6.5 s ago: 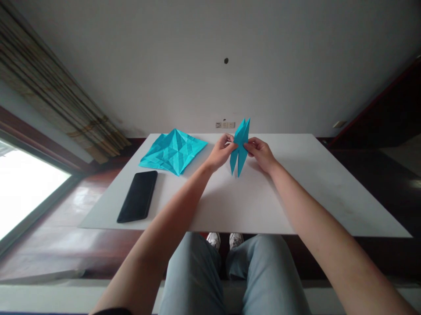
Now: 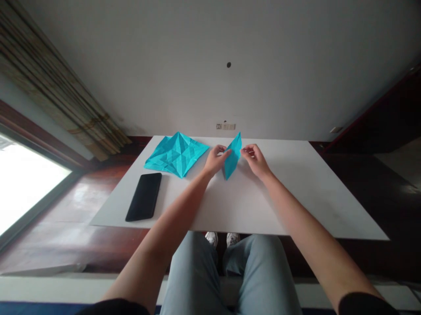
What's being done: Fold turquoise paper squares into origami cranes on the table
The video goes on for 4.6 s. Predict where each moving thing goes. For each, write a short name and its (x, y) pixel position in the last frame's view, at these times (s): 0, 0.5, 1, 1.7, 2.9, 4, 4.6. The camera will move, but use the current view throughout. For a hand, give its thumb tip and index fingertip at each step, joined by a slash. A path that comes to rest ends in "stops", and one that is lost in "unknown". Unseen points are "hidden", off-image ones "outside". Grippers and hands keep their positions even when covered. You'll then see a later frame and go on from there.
turquoise origami paper sheet: (233, 155) (231, 155) (233, 154) (235, 154) (228, 152) (228, 142) (243, 140)
left hand: (230, 150)/(226, 151) (227, 148)/(225, 152) (230, 154)/(230, 148) (234, 151)/(229, 155) (225, 142)/(220, 143) (216, 134)/(212, 143) (245, 160)/(227, 146)
right hand: (239, 150)/(245, 150) (237, 151)/(240, 152) (239, 149)/(240, 151) (243, 144)/(237, 145) (229, 162)/(232, 148) (242, 145)/(242, 151) (258, 137)/(258, 148)

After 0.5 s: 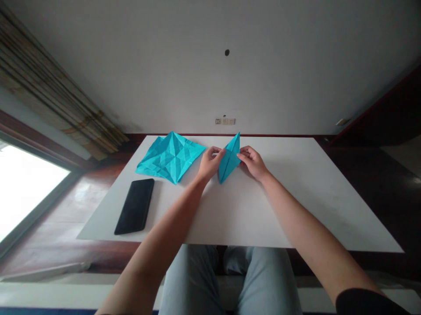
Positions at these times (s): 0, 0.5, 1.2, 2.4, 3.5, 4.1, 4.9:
turquoise origami paper sheet: (230, 157) (232, 156) (234, 157) (225, 155) (225, 145) (242, 142) (244, 145)
left hand: (225, 149)/(223, 154) (228, 156)/(228, 150) (232, 155)/(227, 158) (221, 145)/(217, 145) (212, 136)/(207, 145) (244, 164)/(223, 150) (234, 153)/(231, 153)
right hand: (235, 154)/(239, 154) (237, 151)/(239, 152) (242, 146)/(235, 146) (227, 166)/(230, 150) (240, 148)/(241, 153) (259, 139)/(259, 150) (241, 148)/(241, 152)

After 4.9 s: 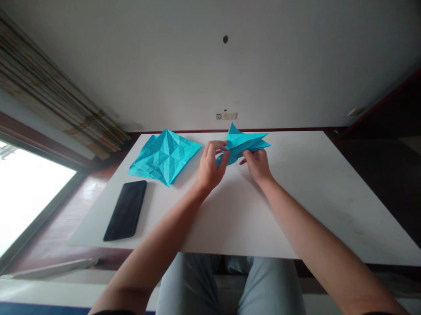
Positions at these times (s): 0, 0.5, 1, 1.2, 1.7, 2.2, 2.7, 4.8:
turquoise origami paper sheet: (241, 143) (236, 146) (238, 141) (239, 141) (239, 140) (233, 143) (232, 148) (233, 130)
left hand: (230, 152)/(227, 152) (228, 152)/(224, 148) (231, 153)/(230, 154) (232, 153)/(231, 154) (228, 150)/(224, 151) (213, 145)/(213, 145) (233, 157)/(213, 139) (202, 135)/(203, 147)
right hand: (238, 146)/(238, 150) (236, 148)/(239, 146) (234, 150)/(239, 146) (237, 148)/(238, 145) (236, 150)/(236, 148) (235, 148)/(235, 150) (233, 150)/(235, 153) (252, 139)/(250, 151)

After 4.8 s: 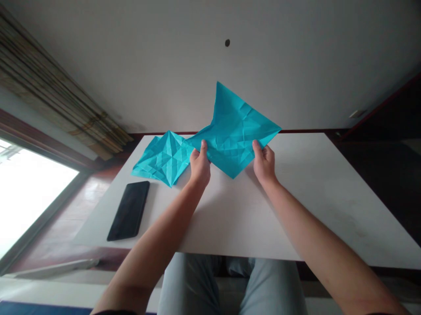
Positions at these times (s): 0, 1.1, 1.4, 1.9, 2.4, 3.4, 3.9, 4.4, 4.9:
turquoise origami paper sheet: (235, 131) (222, 143) (222, 143) (226, 144) (224, 146) (175, 155) (172, 154) (166, 154) (191, 117)
left hand: (205, 137)/(205, 148) (199, 135)/(197, 146) (199, 134)/(197, 145) (198, 131)/(196, 148) (196, 133)/(194, 143) (181, 152)/(173, 145) (166, 150)/(150, 146) (150, 157)/(144, 153) (169, 115)/(167, 115)
right hand: (254, 140)/(252, 153) (243, 146)/(246, 151) (244, 144)/(248, 147) (254, 138)/(257, 147) (250, 141)/(252, 148) (248, 142)/(251, 147) (246, 144)/(249, 148) (247, 143)/(249, 147) (250, 140)/(249, 145)

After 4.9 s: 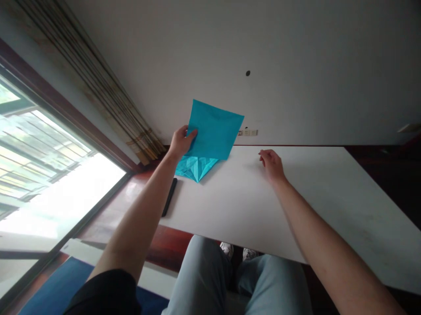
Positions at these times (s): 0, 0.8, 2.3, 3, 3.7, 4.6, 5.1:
turquoise origami paper sheet: (213, 131) (249, 153) (246, 163) (250, 159) (249, 164) (246, 160) (248, 160)
left hand: (198, 130)/(196, 130) (232, 151)/(230, 156) (243, 157)/(237, 161) (244, 159)/(236, 155) (242, 158)/(240, 156) (239, 152)/(231, 163) (237, 153)/(237, 146)
right hand: (260, 149)/(260, 155) (264, 152)/(267, 154) (267, 153)/(263, 154) (259, 157)/(264, 153) (254, 156)/(256, 156) (251, 160)/(252, 161) (255, 158)/(254, 160)

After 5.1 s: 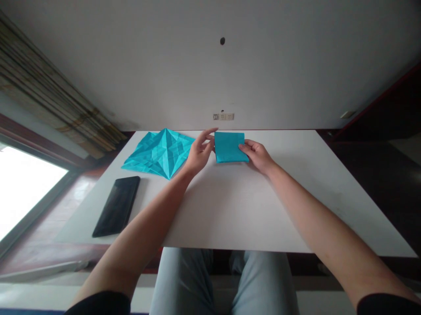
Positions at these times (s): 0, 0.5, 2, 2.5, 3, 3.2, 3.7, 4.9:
turquoise origami paper sheet: (230, 147) (219, 134) (219, 145) (226, 166) (247, 172) (244, 173) (230, 161) (231, 162)
left hand: (217, 139)/(216, 130) (213, 134)/(204, 141) (215, 132)/(211, 137) (230, 156)/(222, 151) (234, 155)/(228, 151) (238, 159)/(230, 151) (226, 146)/(221, 151) (233, 155)/(221, 163)
right hand: (239, 144)/(237, 146) (256, 130)/(242, 136) (256, 137)/(243, 138) (240, 147)/(244, 135) (241, 143)/(243, 136) (239, 143)/(242, 138) (234, 152)/(229, 150) (245, 141)/(241, 127)

